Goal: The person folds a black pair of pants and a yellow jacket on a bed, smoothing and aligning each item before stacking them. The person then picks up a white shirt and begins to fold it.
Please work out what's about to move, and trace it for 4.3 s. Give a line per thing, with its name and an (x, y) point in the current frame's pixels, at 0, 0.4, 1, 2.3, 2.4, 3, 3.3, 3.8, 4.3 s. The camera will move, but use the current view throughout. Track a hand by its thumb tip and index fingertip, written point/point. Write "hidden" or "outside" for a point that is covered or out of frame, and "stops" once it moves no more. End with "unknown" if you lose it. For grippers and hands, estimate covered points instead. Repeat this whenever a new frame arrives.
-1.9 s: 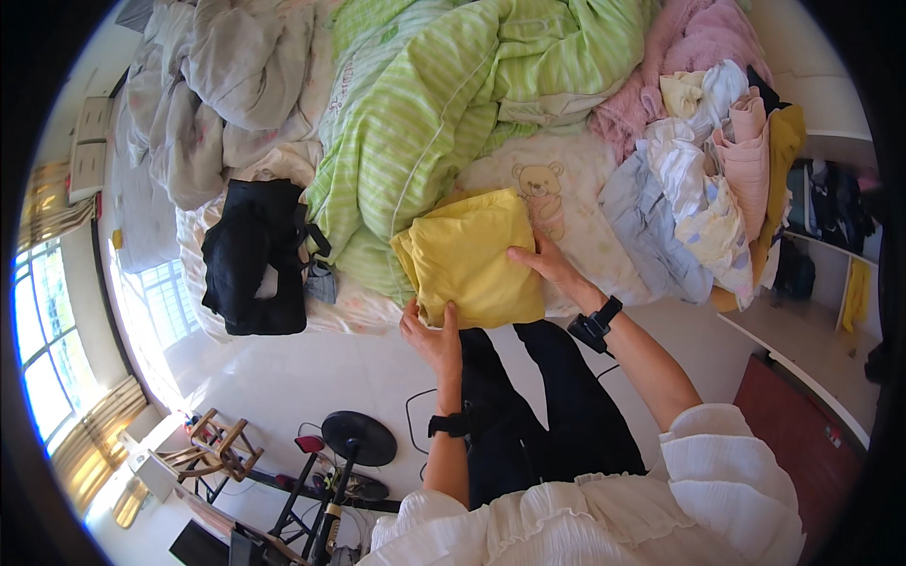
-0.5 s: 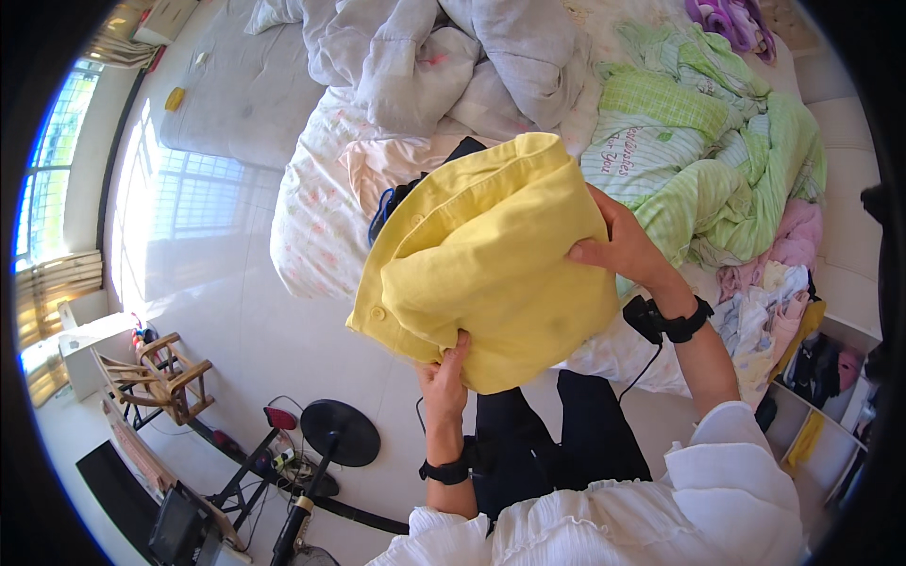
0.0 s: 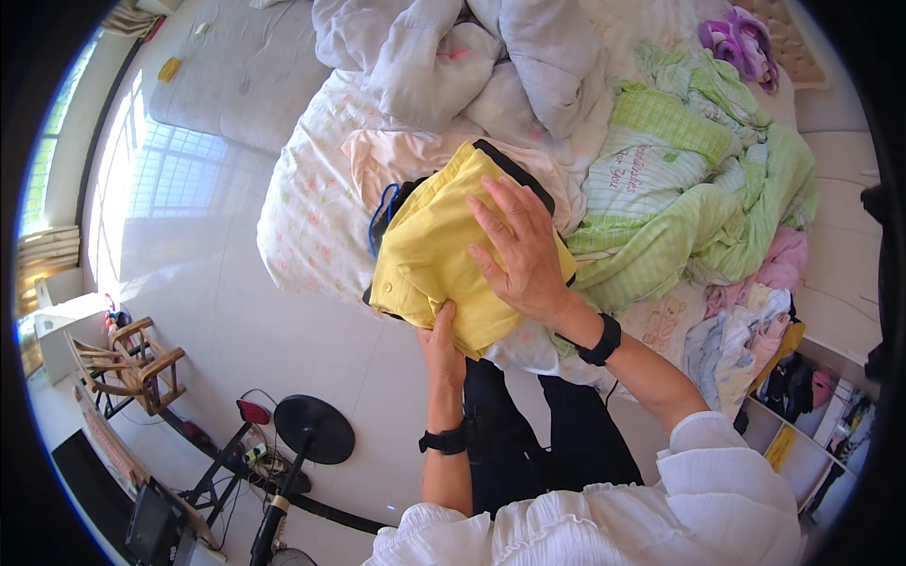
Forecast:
folded yellow jacket: (456, 252) (471, 230) (459, 242) (472, 244) stops
pale blue-white shirt: (702, 354) (702, 354) (702, 354) (702, 354) (702, 354) (702, 354) (702, 354) (699, 365) (655, 383)
left hand: (448, 303)/(428, 284) (497, 264)/(460, 226) (458, 264)/(424, 238) (407, 247)/(376, 227) (408, 249)/(377, 228) (598, 351)/(604, 327) (608, 393)/(608, 376) (637, 373)/(624, 369) (622, 363)/(608, 347)
right hand: (479, 253)/(479, 204) (466, 251)/(461, 208) (451, 246)/(443, 208) (713, 393)/(729, 381) (714, 393)/(731, 382) (722, 385)/(742, 376) (711, 404)/(728, 396) (676, 396)/(674, 386) (657, 426)/(649, 418)

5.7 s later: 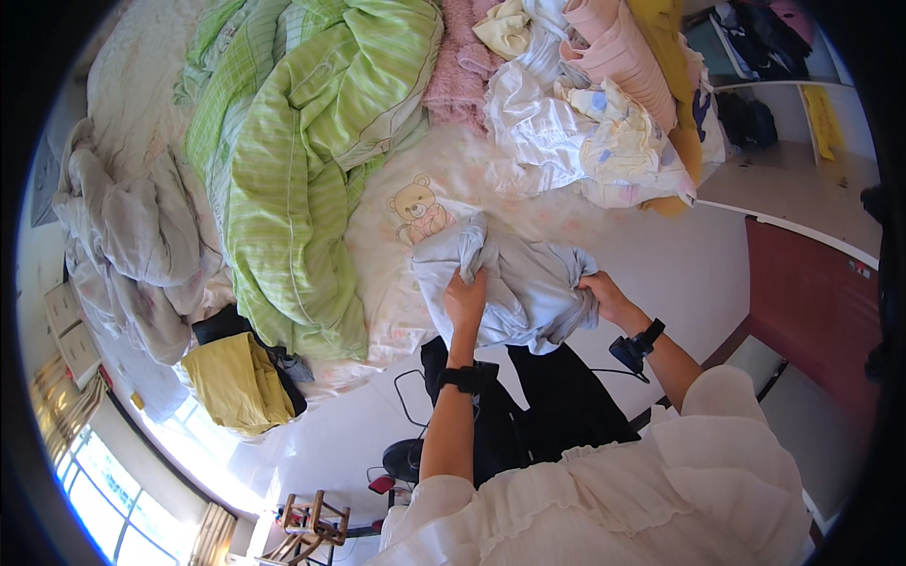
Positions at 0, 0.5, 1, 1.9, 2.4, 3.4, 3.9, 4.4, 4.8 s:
pale blue-white shirt: (510, 287) (602, 356) (696, 454) (750, 428) (711, 413) (779, 495) (797, 500) (793, 447) (793, 441)
left hand: (483, 269)/(466, 268) (431, 328)/(424, 313) (707, 416)/(713, 389) (773, 394)/(777, 370) (675, 381)/(679, 367) (820, 481)/(842, 456) (734, 405)/(785, 386) (805, 362)/(802, 346) (838, 389)/(826, 373)
right hand: (578, 282)/(573, 282) (710, 341)/(706, 336) (746, 350)/(749, 332) (822, 361)/(825, 345) (741, 383)/(742, 379) (809, 458)/(825, 427) unknown

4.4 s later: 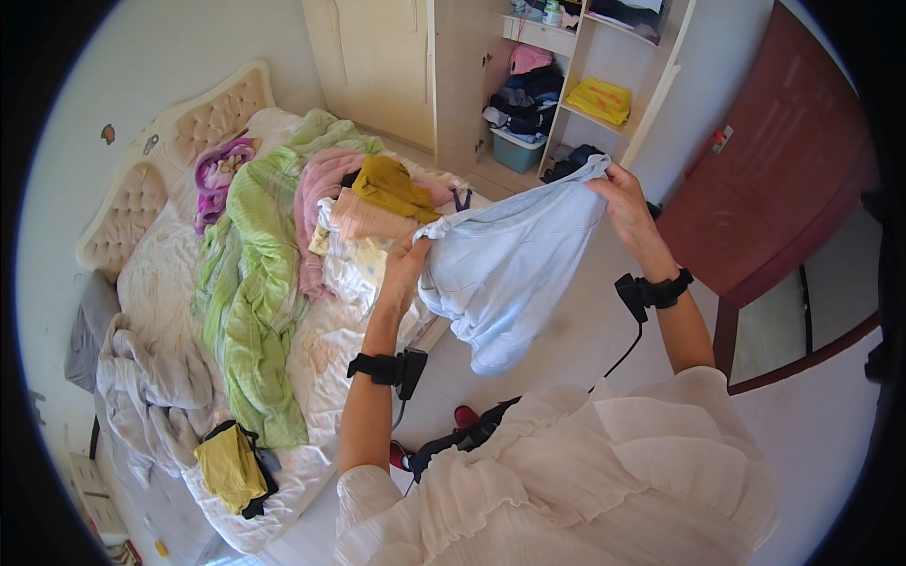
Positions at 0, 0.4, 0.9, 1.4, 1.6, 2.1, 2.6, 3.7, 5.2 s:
pale blue-white shirt: (507, 266) (475, 263) (461, 265) (441, 319) (443, 360) (386, 373) (332, 397) (284, 362) (279, 373)
left hand: (428, 236)/(438, 234) (397, 214)/(404, 222) (364, 211)/(362, 226) (422, 368)/(408, 371) (375, 369)/(371, 388) (296, 380)/(293, 406) (254, 436)/(257, 460) (290, 401)/(288, 399) (302, 443)/(306, 447)
right hand: (587, 180)/(583, 169) (573, 186)/(573, 180) (553, 184)/(554, 179) (530, 324)/(540, 318) (523, 292)/(525, 286) (455, 277)/(449, 271) (399, 313)/(397, 308) (355, 279)/(361, 281) (323, 288)/(336, 285)

